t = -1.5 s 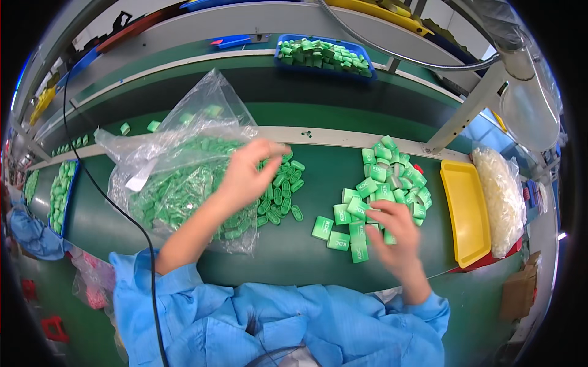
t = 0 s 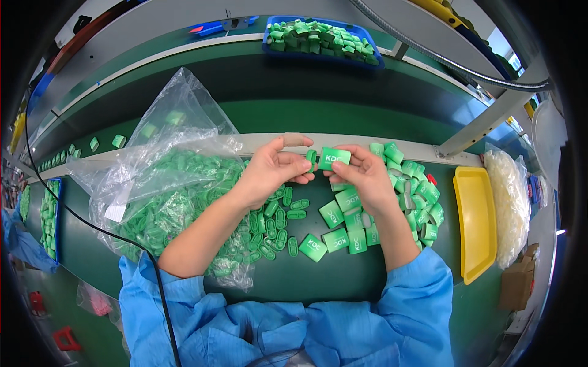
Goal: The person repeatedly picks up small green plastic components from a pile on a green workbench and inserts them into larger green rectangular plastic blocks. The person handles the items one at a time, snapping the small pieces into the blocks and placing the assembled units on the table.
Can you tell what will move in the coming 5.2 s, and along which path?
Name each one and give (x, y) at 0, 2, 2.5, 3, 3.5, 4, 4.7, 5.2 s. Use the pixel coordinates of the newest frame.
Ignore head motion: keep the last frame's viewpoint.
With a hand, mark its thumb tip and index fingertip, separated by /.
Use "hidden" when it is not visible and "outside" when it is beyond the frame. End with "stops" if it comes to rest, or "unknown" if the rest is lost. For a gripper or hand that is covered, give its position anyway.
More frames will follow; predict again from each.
green KDC block: (334, 159) (321, 175) (313, 177) (288, 109) (264, 122) stops
green KDC block: hidden hidden hidden (341, 179) (342, 167) (337, 167) (337, 169) (336, 176)
small green oval cap: hidden hidden hidden hidden (308, 170) (312, 167) (319, 166) (320, 174)
left hand: (307, 162)/(308, 145) (316, 178)/(316, 164) (316, 177)/(312, 156) (281, 104)/(278, 102) (303, 182)/(296, 168) (316, 177)/(313, 162) (318, 177)/(317, 161) (318, 181)/(319, 167)
right hand: (334, 163)/(331, 149) (337, 181)/(334, 163) (330, 179)/(332, 160) (348, 156)/(349, 144) (339, 174)/(339, 157) (339, 171)/(337, 160) (335, 177)/(336, 165) (337, 183)/(338, 169)

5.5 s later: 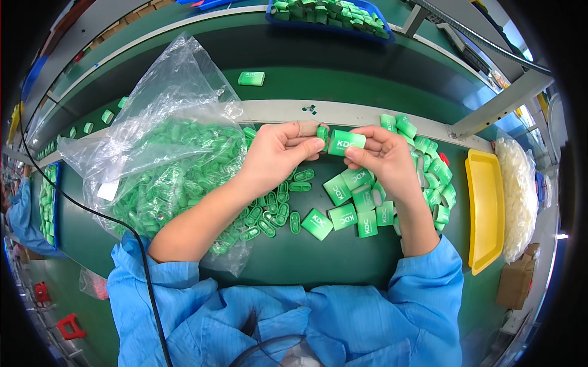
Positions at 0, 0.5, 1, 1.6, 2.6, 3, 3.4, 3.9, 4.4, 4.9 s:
green KDC block: (347, 143) (343, 145) (344, 144) (336, 145) (280, 87) stops
green KDC block: (337, 190) (337, 190) (337, 190) (337, 190) (337, 190) (343, 154) (350, 149) (338, 152) (335, 156) (353, 138)
small green oval cap: hidden hidden hidden hidden hidden (311, 145) (316, 144) (320, 149) (319, 153) (331, 130)
left hand: (321, 145)/(325, 131) (322, 150)/(324, 136) (322, 153)/(323, 134) (321, 147)/(325, 113) (273, 136)/(273, 120) (317, 152)/(317, 129) (316, 152)/(319, 134) (317, 159)/(320, 138) (316, 165)/(318, 139) (331, 143)/(336, 113)
right hand: (346, 151)/(346, 138) (343, 154)/(343, 137) (345, 157)/(345, 137) (339, 155)/(341, 138) (346, 188)/(348, 166) (336, 173)/(345, 150) (345, 157)/(346, 139) (336, 162)/(335, 144) (335, 167)/(337, 148) (348, 152)/(349, 132)

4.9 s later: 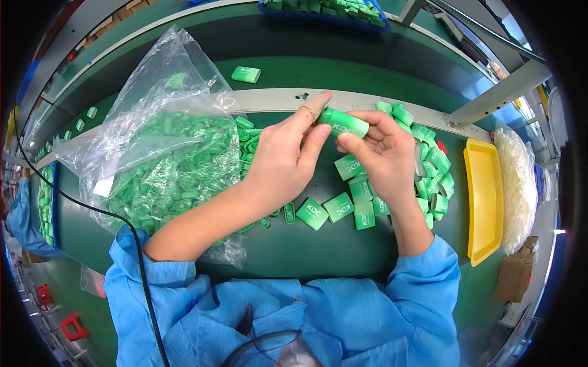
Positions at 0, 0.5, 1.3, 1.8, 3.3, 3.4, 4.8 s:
green KDC block: (346, 123) (331, 92) (282, 77) stops
green KDC block: (349, 166) (349, 166) (341, 156) (332, 119) (333, 131) (333, 130) (258, 74)
small green oval cap: hidden hidden hidden (312, 125) (325, 133) (325, 133) hidden
left hand: (325, 130)/(330, 99) (315, 89)/(315, 83) (308, 155)/(311, 147) (316, 134)/(321, 116) (317, 143)/(320, 115) (319, 141)/(322, 114) (298, 115)/(309, 101)
right hand: (343, 139)/(344, 119) (350, 123)/(356, 101) (344, 162)/(340, 146) (340, 134)/(338, 114) (339, 148)/(341, 129) (339, 145)/(341, 127) (315, 224)/(314, 191)

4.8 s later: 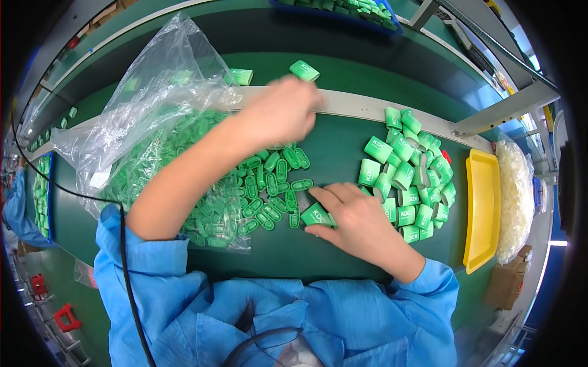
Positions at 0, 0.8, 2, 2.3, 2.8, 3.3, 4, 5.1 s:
green KDC block: (316, 216) (339, 133) (342, 140) (335, 91) (298, 66) stops
green KDC block: (343, 213) (343, 213) (343, 213) (343, 213) (343, 213) (347, 137) (337, 140) (338, 72)
small green oval cap: hidden (320, 131) (326, 136) (323, 92) hidden hidden hidden hidden
left hand: (303, 113)/(314, 99) (319, 137)/(328, 130) (320, 146)/(327, 124) (306, 115)/(307, 98) (291, 174)/(307, 163) (318, 138)/(322, 120) (317, 146)/(320, 121) (324, 175)/(331, 162)
right hand: (317, 227)/(318, 194) (338, 146)/(334, 120) (336, 149)/(344, 133) (335, 95)/(339, 86) (351, 178)/(341, 160) (344, 140)/(342, 124) (338, 151)/(339, 130) (366, 210)/(366, 184)

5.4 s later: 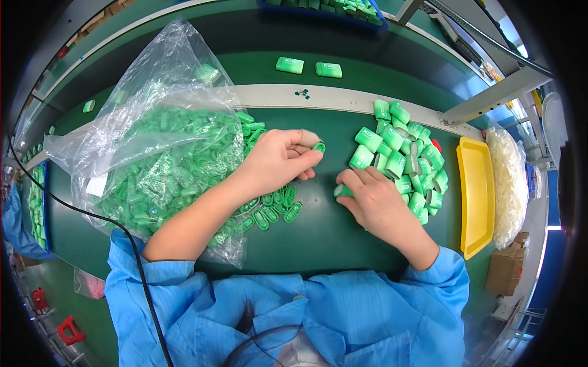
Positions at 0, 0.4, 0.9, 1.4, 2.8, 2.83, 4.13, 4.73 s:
green KDC block: (344, 191) (330, 138) (333, 137) (327, 135) (248, 67) stops
green KDC block: (361, 158) hidden hidden hidden (333, 140) (328, 137) (320, 143) (336, 66)
small green oval cap: (318, 149) (310, 129) (312, 135) (311, 135) hidden hidden hidden hidden
left hand: (316, 156)/(321, 149) (308, 139)/(311, 118) (311, 146)/(311, 129) (307, 152)/(308, 119) (308, 147)/(313, 134) (308, 146)/(313, 133) (304, 155)/(305, 123) (305, 185)/(309, 170)
right hand: (345, 201)/(345, 177) (327, 150)/(328, 129) (329, 147)/(326, 132) (327, 147)/(329, 130) (335, 155)/(338, 137) (330, 152)/(331, 133) (321, 154)/(324, 136) (349, 65)/(356, 61)

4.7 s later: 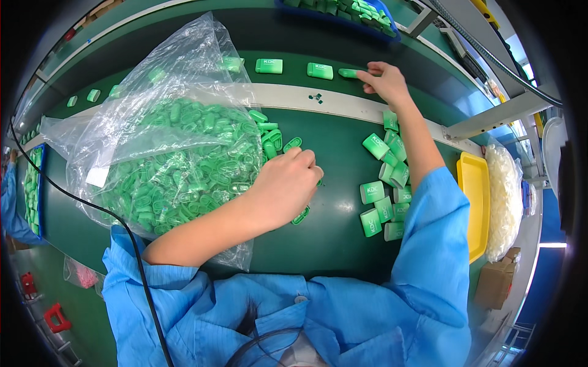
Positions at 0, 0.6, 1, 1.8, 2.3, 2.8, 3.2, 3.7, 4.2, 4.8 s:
green KDC block: (349, 73) (312, 71) stops
green KDC block: (372, 192) (357, 172) (347, 148) (340, 150) (339, 157) (349, 82) stops
green KDC block: (376, 146) (376, 146) (376, 146) (376, 146) (376, 146) (376, 146) (375, 152) (336, 147) (338, 152) (343, 105)
small green oval cap: hidden (321, 158) (314, 145) (320, 148) (323, 151) hidden hidden hidden hidden hidden
small green oval cap: hidden hidden hidden hidden hidden hidden (296, 118) (316, 135) (321, 146) (330, 102)
left hand: (312, 188)/(317, 174) (322, 163)/(331, 148) (315, 148)/(322, 137) (320, 156)/(322, 132) (318, 161)/(320, 136) (252, 120)/(264, 112) (291, 124)/(292, 110) (316, 145)/(321, 129) (316, 157)/(316, 139) (308, 132)/(307, 94)
right hand: (361, 74)/(368, 70) (353, 183)/(355, 164) (339, 156)/(337, 142) (333, 159)/(333, 145) (334, 164)/(338, 147) (353, 80)/(358, 81) (375, 148)/(381, 134) (328, 156)/(329, 144) (330, 160)/(332, 146) (342, 112)/(346, 105)

